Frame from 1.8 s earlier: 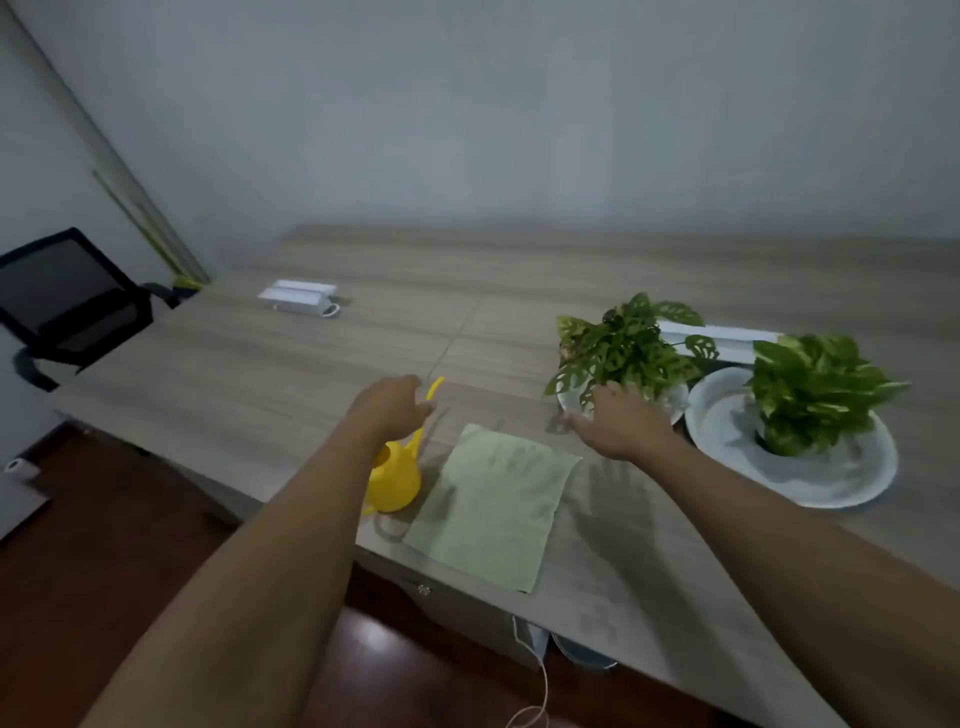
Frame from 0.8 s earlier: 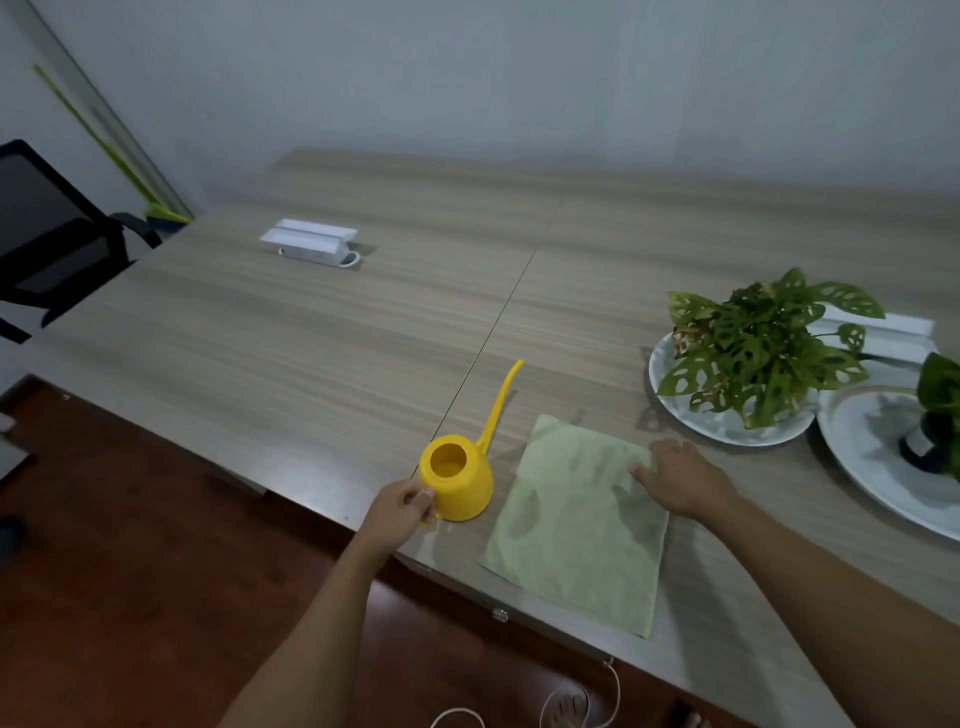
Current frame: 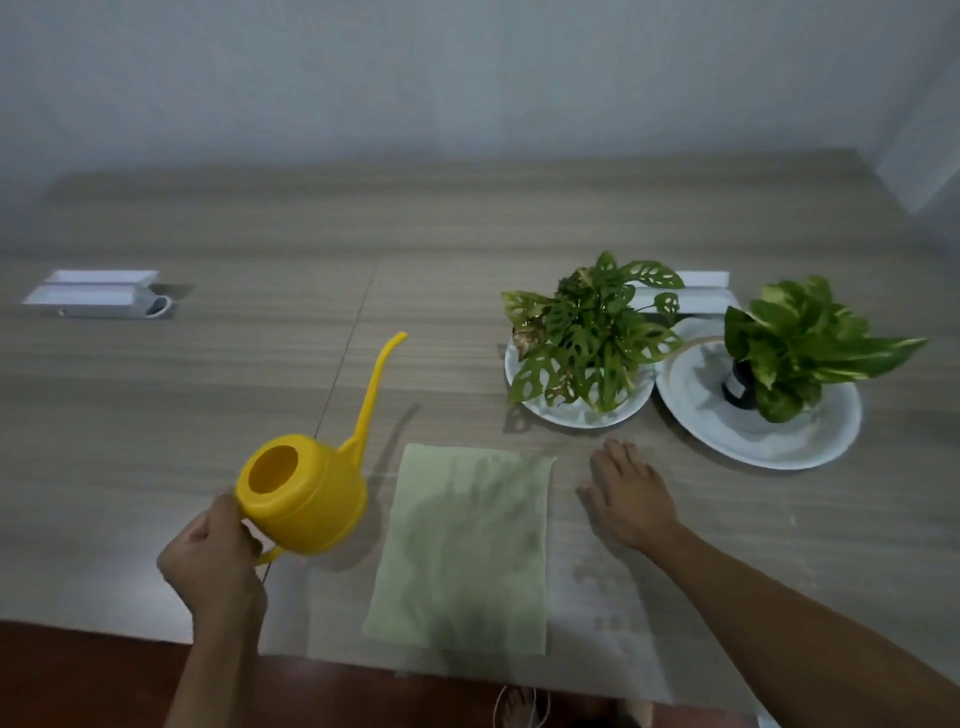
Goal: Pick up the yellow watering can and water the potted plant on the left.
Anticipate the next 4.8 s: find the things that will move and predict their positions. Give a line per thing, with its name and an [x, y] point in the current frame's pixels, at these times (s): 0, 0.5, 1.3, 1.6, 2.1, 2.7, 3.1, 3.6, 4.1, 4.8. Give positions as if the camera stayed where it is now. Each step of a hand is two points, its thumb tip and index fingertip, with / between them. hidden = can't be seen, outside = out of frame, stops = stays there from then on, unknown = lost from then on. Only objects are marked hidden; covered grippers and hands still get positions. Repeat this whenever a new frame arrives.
yellow watering can: [303, 495] [384, 398] [433, 342] [431, 340] [436, 337] [435, 341] [444, 346] [433, 337] [438, 346] [430, 340]
left hand: [239, 497]/[244, 534] [312, 395]/[327, 421] [362, 313]/[365, 347] [361, 306]/[362, 337] [368, 299]/[368, 328] [367, 299]/[362, 336] [377, 299]/[364, 339] [366, 294]/[359, 330] [374, 301]/[360, 336] [361, 293]/[359, 327]
right hand: [586, 482]/[597, 455] [604, 468]/[613, 435] [612, 477]/[628, 442] [609, 479]/[628, 442] [612, 478]/[626, 451] stops

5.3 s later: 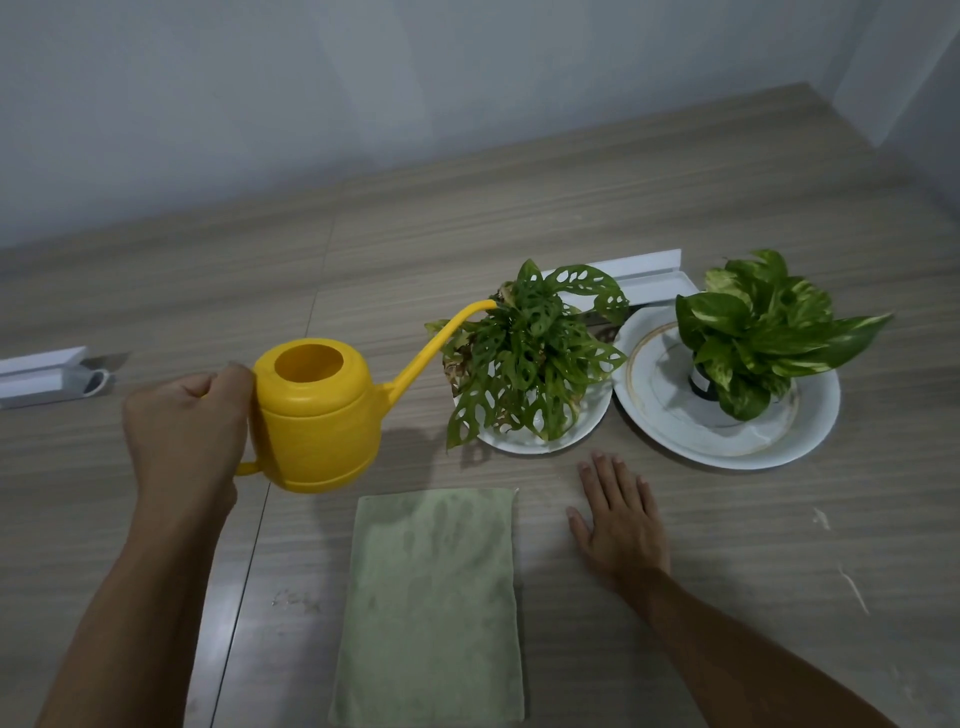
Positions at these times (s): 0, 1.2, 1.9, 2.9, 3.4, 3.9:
left hand: [240, 371]/[238, 410] [220, 364]/[219, 408] [221, 358]/[219, 405] [228, 346]/[225, 396] [218, 352]/[217, 406] [222, 344]/[225, 398]

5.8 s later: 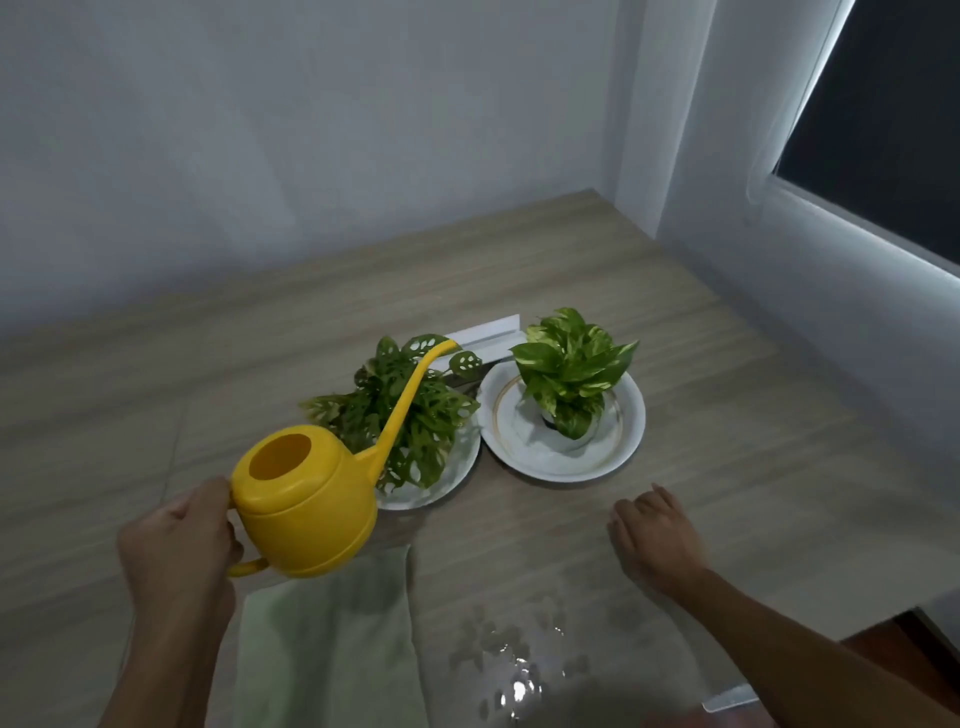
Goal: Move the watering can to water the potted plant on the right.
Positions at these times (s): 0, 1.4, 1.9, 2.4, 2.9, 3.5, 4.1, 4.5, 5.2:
yellow watering can: [305, 503] [444, 414] [436, 407] [424, 409] [429, 405] [438, 380] [439, 386] [434, 392] [435, 381]
left hand: [223, 490]/[226, 514] [394, 361]/[376, 401] [389, 349]/[368, 388] [379, 343]/[355, 384] [386, 341]/[359, 384] [391, 315]/[374, 364] [396, 319]/[373, 366] [387, 324]/[370, 373] [390, 313]/[375, 362]
right hand: [619, 518]/[627, 529] [652, 465]/[650, 433] stops

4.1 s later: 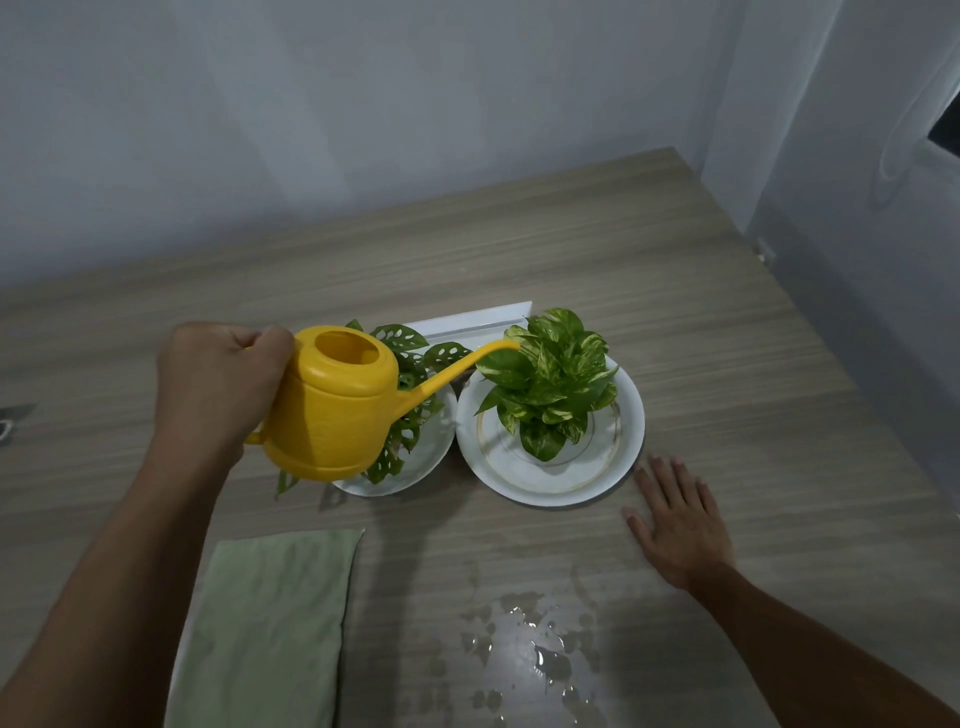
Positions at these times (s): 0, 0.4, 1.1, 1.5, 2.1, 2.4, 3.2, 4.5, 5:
yellow watering can: [331, 404] [321, 412] [317, 402] [321, 404] [318, 389] [321, 385] [324, 372] [346, 354] [332, 394]
left hand: [278, 328]/[254, 376] [262, 334]/[244, 385] [262, 323]/[240, 376] [263, 324]/[241, 379] [264, 299]/[242, 355] [271, 294]/[247, 349] [282, 276]/[252, 333] [315, 247]/[281, 295] [281, 314]/[249, 360]

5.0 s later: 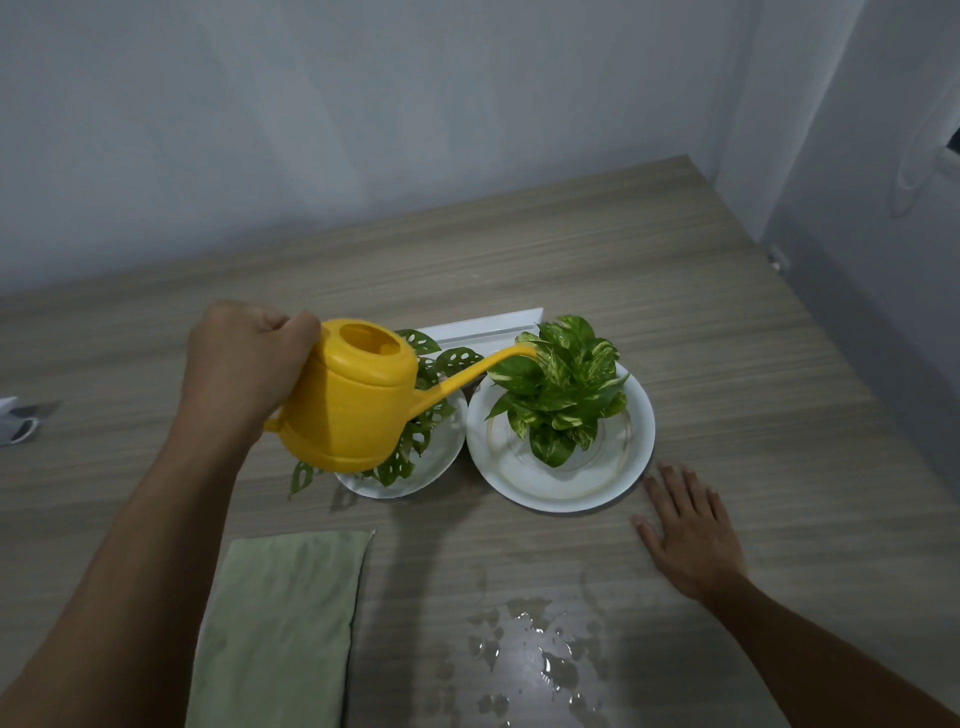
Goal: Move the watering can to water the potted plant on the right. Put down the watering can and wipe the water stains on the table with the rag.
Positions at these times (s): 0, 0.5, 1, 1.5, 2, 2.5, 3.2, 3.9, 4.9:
yellow watering can: [350, 396] [360, 468] [169, 547] [99, 649] [135, 638] [127, 640] stops
light green rag: [281, 633] [281, 633] [281, 633] [281, 633] [281, 633] [273, 646] [295, 694] [354, 607] [291, 679]
left hand: [304, 319]/[273, 363] [276, 446]/[254, 485] [54, 578]/[45, 610] [4, 696]/outside [52, 676]/[59, 707] [299, 628]/[300, 572] [330, 641]/[320, 589] [378, 562]/[369, 515] [328, 626]/[320, 575]
right hand: [641, 515]/[653, 473] [589, 542]/[595, 529] [447, 601]/[456, 574] [365, 615]/[385, 580] [379, 595]/[396, 564] [397, 557]/[412, 519] [410, 550]/[421, 510] [414, 551]/[424, 509] [413, 550]/[429, 508]

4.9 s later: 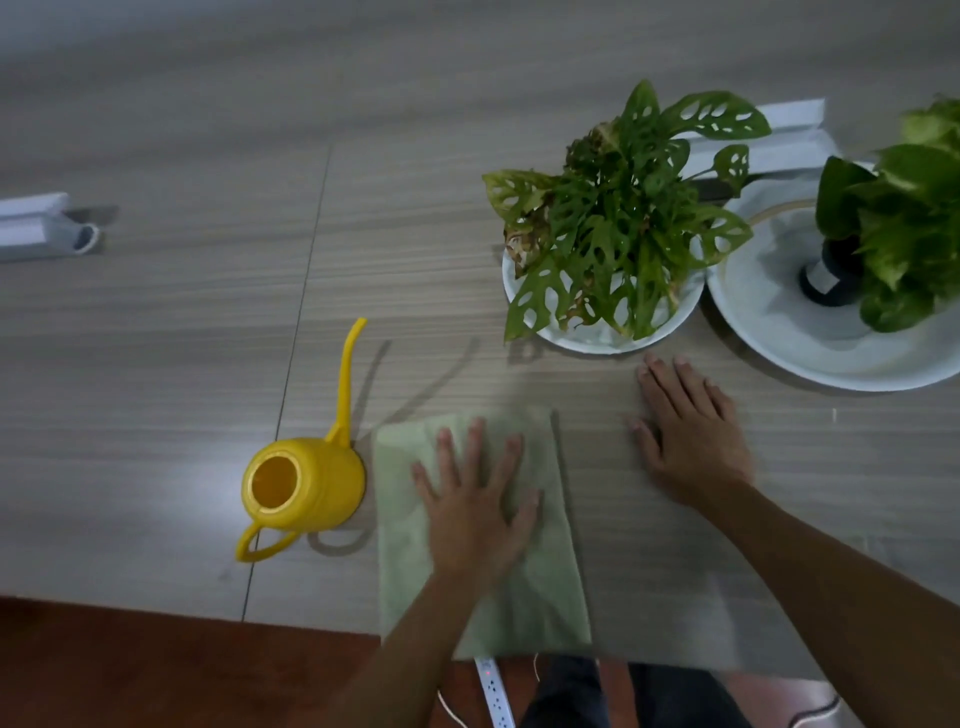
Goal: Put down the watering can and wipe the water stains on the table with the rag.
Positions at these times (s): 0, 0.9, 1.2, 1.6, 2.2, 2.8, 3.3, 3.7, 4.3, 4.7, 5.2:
light green rag: [477, 533] [521, 543] [496, 512] [492, 512] [585, 547] [605, 508] [621, 487] [639, 515] [583, 491] [586, 489] [529, 545]
left hand: [533, 490]/[511, 435] [584, 512]/[566, 449] [550, 462]/[524, 410] [542, 464]/[516, 413] [653, 520]/[639, 456] [676, 469]/[641, 417] [707, 438]/[670, 393] [732, 468]/[712, 414] [671, 454]/[650, 404] [671, 455]/[654, 406] [605, 488]/[581, 435]
right hand: [638, 418]/[647, 370] [638, 419]/[648, 370] [639, 419]/[648, 371] [641, 421]/[649, 373] [682, 443]/[685, 396] [791, 453]/[793, 406] [790, 456]/[791, 407] [791, 454]/[793, 404] stops

